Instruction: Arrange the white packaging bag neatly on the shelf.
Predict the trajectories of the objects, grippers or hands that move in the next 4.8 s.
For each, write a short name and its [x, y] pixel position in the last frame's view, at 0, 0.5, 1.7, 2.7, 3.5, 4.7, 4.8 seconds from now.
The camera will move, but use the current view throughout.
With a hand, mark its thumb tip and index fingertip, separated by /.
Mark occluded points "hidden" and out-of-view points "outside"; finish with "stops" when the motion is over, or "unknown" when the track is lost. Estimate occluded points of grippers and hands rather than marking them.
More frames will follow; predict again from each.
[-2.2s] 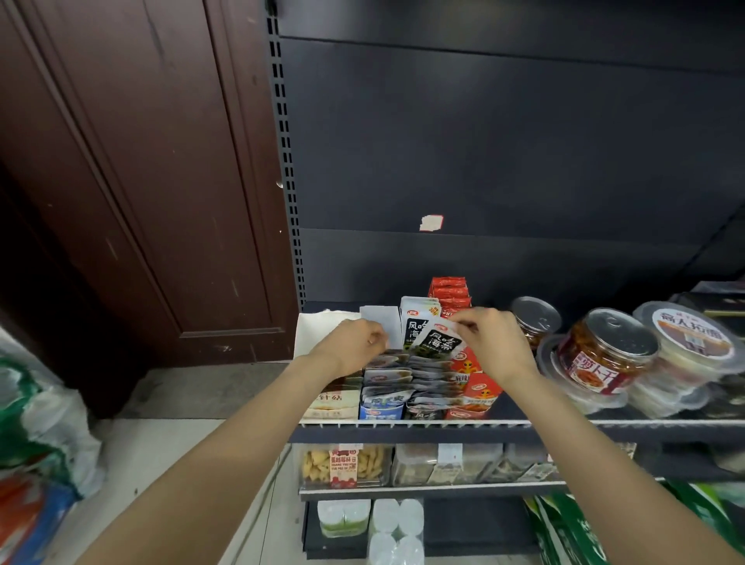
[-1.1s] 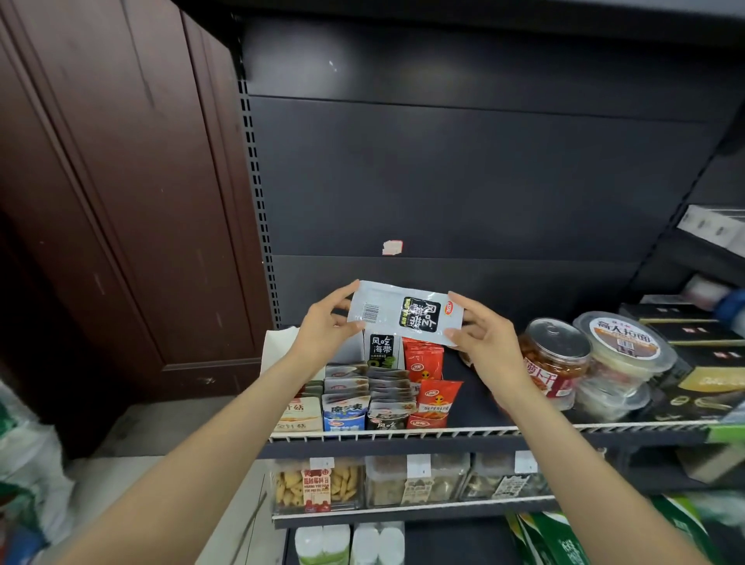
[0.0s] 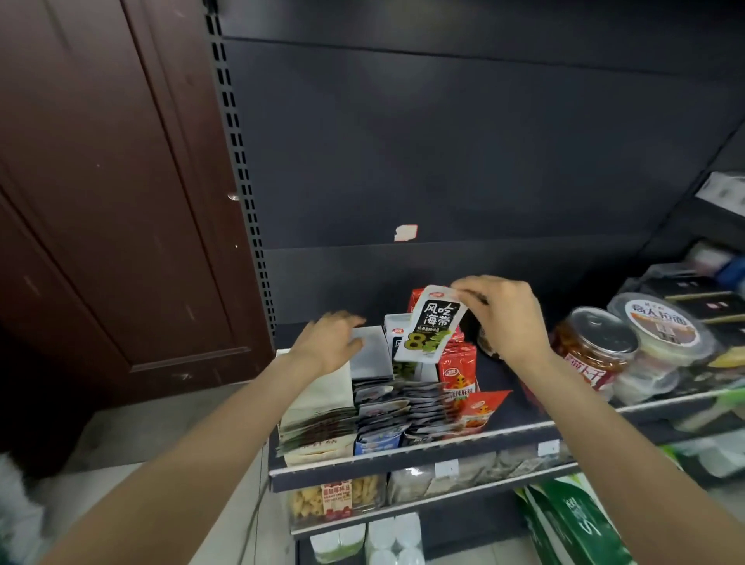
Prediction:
white seaweed snack packet: [430, 325] [419, 332] [406, 356] stops
white seaweed snack packet: hidden hidden hidden [405, 384] [442, 336] [439, 327] [452, 338]
left hand: [361, 334]/[363, 313] [359, 341]/[362, 322] [376, 360]/[381, 343] [374, 387]/[377, 381] [394, 330]/[397, 335] [400, 341]/[390, 312] [399, 349]/[392, 329]
right hand: [456, 290]/[451, 285] [437, 298]/[429, 293] [418, 372]/[412, 361] [427, 378]/[424, 378] [484, 330]/[480, 324] [498, 319]/[492, 309] [496, 312]/[492, 306]

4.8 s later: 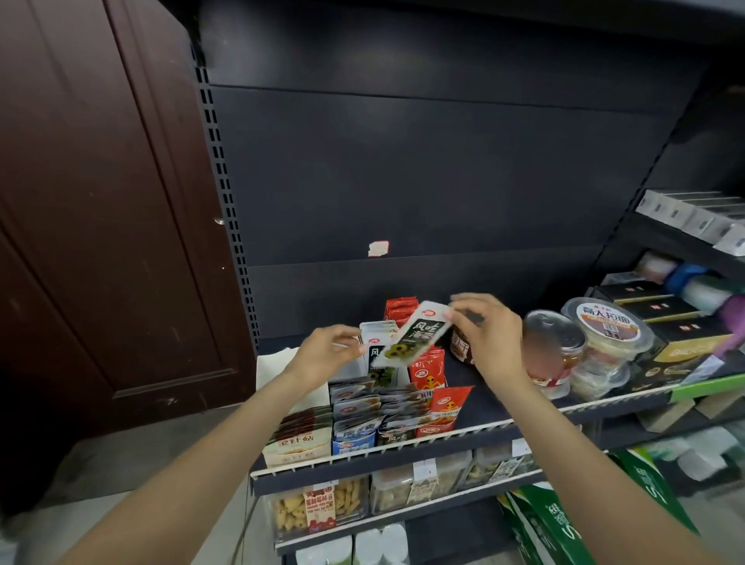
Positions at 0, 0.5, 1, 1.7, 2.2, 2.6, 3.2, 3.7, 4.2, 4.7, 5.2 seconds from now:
white seaweed snack packet: [413, 335] [393, 352] [382, 364] [381, 364] [381, 364] [381, 364] [381, 364] [381, 364] [381, 364] hidden hidden
white seaweed snack packet: hidden hidden hidden [375, 384] [395, 375] [400, 335] [389, 323] [396, 329] [406, 335] [380, 341] [377, 360]
left hand: [368, 348]/[363, 332] [347, 362]/[334, 327] [342, 359]/[334, 329] [354, 383]/[355, 377] [353, 383]/[350, 380] [353, 328]/[355, 339] [347, 342]/[340, 293] [347, 343]/[348, 332] [336, 351]/[329, 324] [339, 366]/[333, 328] [341, 366]/[333, 329]
right hand: [450, 310]/[447, 306] [405, 321]/[401, 319] [393, 339]/[389, 343] [396, 384]/[389, 382] [420, 361]/[411, 360] [445, 316]/[439, 315] [433, 344]/[439, 298] [431, 330]/[428, 315] [427, 308]/[419, 304] [391, 315]/[382, 314] [390, 338]/[382, 333]

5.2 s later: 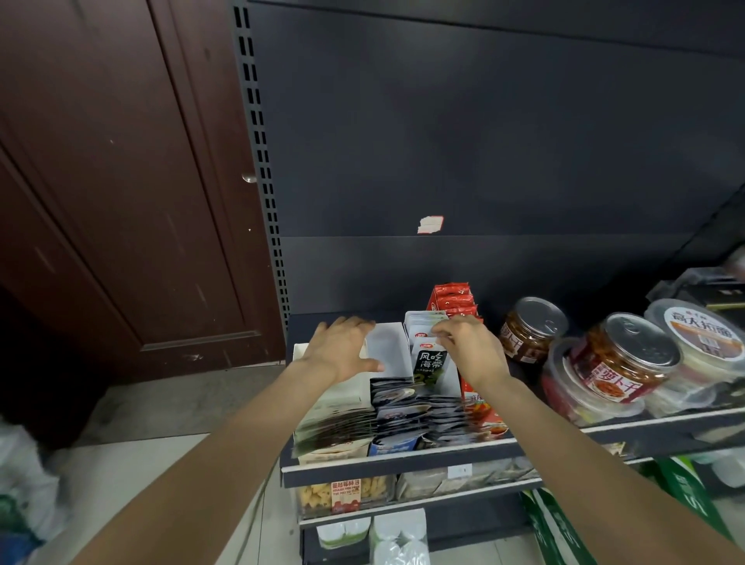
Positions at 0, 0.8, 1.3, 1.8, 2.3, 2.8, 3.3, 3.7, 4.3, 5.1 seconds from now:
white seaweed snack packet: hidden [433, 403] [469, 399] [496, 339] [502, 343] [496, 354] [478, 345] [461, 352] [433, 361] [446, 383]
left hand: [384, 362]/[375, 316] [397, 386]/[399, 379] [397, 384]/[397, 378] [404, 306]/[412, 317] [415, 333]/[416, 294] [413, 343]/[417, 306] [395, 333]/[393, 337] [399, 364]/[384, 312] [394, 367]/[378, 317] [405, 386]/[407, 379]
right hand: [442, 333]/[431, 325] [459, 390]/[454, 399] [480, 360]/[475, 362] [521, 312]/[520, 310] [524, 340]/[528, 308] [548, 336]/[530, 305] [503, 313]/[497, 320] [466, 319]/[458, 319] [444, 330]/[437, 331] [459, 387]/[443, 387]

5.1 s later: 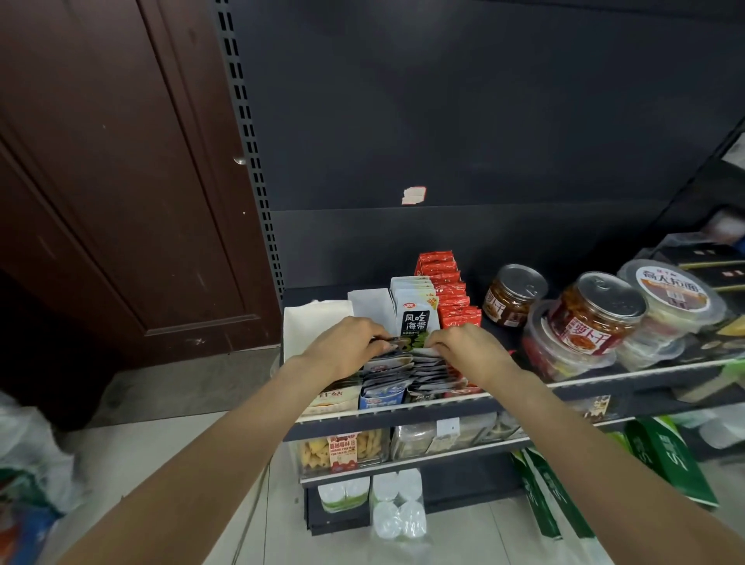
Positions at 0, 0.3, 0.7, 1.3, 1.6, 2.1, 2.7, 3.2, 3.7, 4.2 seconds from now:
white seaweed snack packet: [410, 344] [424, 341] [452, 302] [438, 266] [438, 259] [442, 266] [450, 284] [424, 325] [413, 324] [419, 331]
left hand: [389, 341]/[391, 336] [381, 342]/[387, 340] [380, 302]/[390, 300] [387, 277]/[386, 252] [392, 277]/[384, 225] [394, 283]/[396, 258] [390, 295]/[381, 277] [389, 332]/[369, 281] [389, 336]/[370, 286] [398, 346]/[398, 333]
right hand: [439, 342]/[425, 343] [452, 328]/[439, 326] [492, 271]/[481, 268] [501, 272]/[485, 260] [485, 289]/[487, 244] [491, 277]/[488, 253] [486, 256]/[481, 256] [437, 290]/[425, 287] [430, 302]/[411, 287] [432, 355]/[426, 345]

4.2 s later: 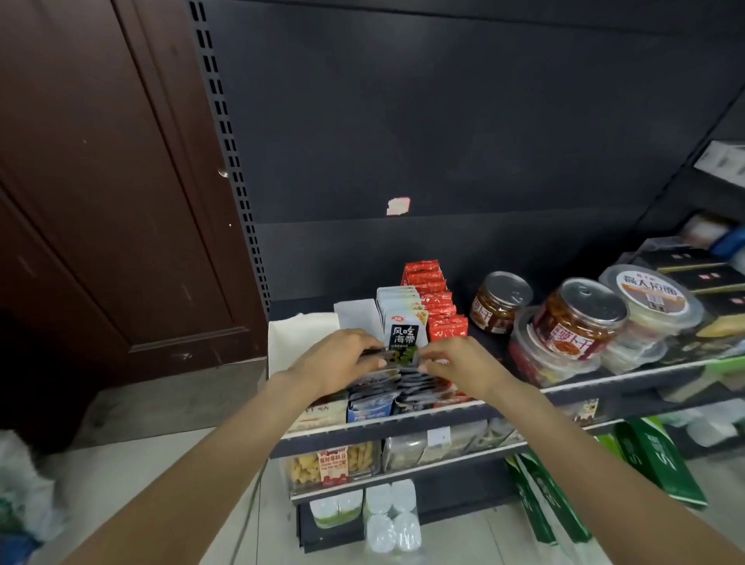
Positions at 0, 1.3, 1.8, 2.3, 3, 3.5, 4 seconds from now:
white seaweed snack packet: [403, 363] [432, 288] [426, 293] [425, 297] [431, 327] [408, 352] [403, 338]
left hand: [384, 358]/[385, 345] [378, 283]/[385, 298] [378, 312]/[376, 271] [376, 312]/[374, 269] [385, 368]/[375, 332] [380, 375]/[374, 345] [381, 371]/[375, 343]
right hand: [419, 367]/[413, 356] [491, 285]/[480, 283] [481, 304]/[481, 271] [490, 303]/[478, 276] [459, 310]/[452, 306] [425, 327]/[415, 328] [427, 344]/[418, 337]

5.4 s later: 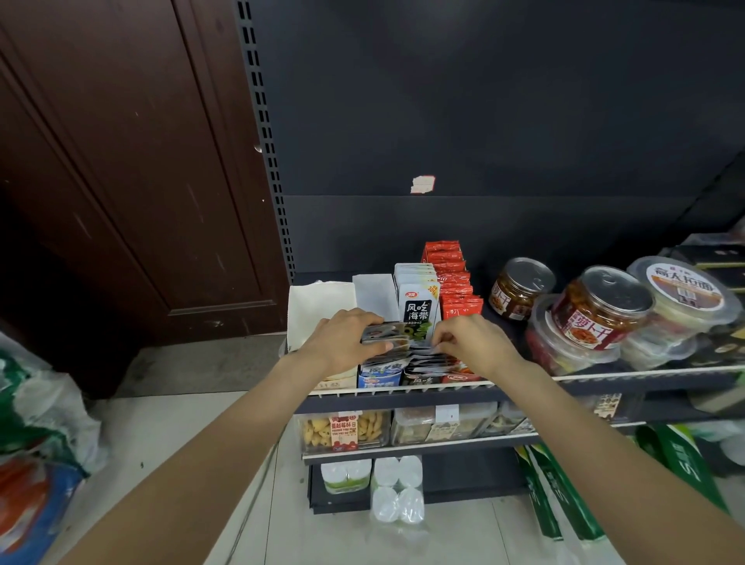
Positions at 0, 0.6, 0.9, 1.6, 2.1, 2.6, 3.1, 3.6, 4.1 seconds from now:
white seaweed snack packet: [419, 347] [472, 314] [515, 332] outside outside outside outside outside outside
left hand: [391, 340]/[384, 317] [455, 300]/[460, 280] [489, 315]/[497, 321] outside outside outside outside outside outside
right hand: [436, 343]/[430, 345] [522, 292]/[517, 295] [576, 326]/[582, 315] outside outside outside outside outside outside

